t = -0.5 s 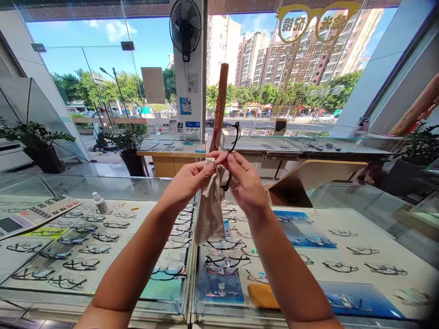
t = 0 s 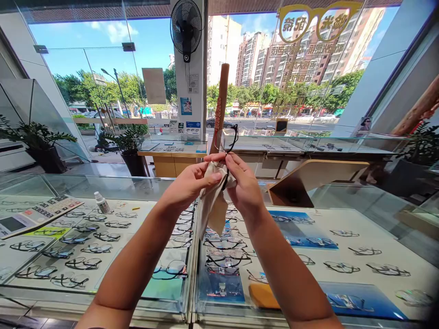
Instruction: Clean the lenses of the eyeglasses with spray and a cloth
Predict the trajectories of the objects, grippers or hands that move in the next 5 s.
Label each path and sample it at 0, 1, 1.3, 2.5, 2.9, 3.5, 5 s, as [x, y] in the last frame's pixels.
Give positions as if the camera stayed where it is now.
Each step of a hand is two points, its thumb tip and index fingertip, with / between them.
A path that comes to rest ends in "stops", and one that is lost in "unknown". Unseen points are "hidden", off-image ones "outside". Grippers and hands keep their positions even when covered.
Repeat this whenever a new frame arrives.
black-framed eyeglasses: [228, 156] [229, 155] [228, 156] [225, 156] [228, 154] [210, 172] [210, 174]
beige cleaning cloth: [214, 199] [216, 199] [215, 199] [211, 195] [209, 195] [193, 186] [197, 190]
left hand: [226, 175]/[227, 173] [230, 172]/[231, 164] [225, 165]/[224, 162] [220, 161]/[221, 164] [206, 154]/[214, 164] [191, 145]/[199, 160] [200, 148]/[205, 161]
right hand: [226, 155]/[214, 159] [229, 153]/[218, 160] [226, 157]/[207, 157] [219, 157]/[214, 160] [227, 153]/[220, 158] [206, 173]/[206, 181] [206, 173]/[206, 184]

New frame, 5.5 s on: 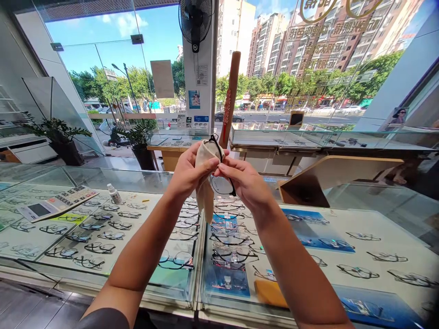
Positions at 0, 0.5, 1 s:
left hand: [220, 159]/[218, 150] [209, 144]/[212, 161] [220, 158]/[215, 156]
right hand: [217, 165]/[216, 176] [209, 171]/[210, 182] [217, 166]/[216, 178]

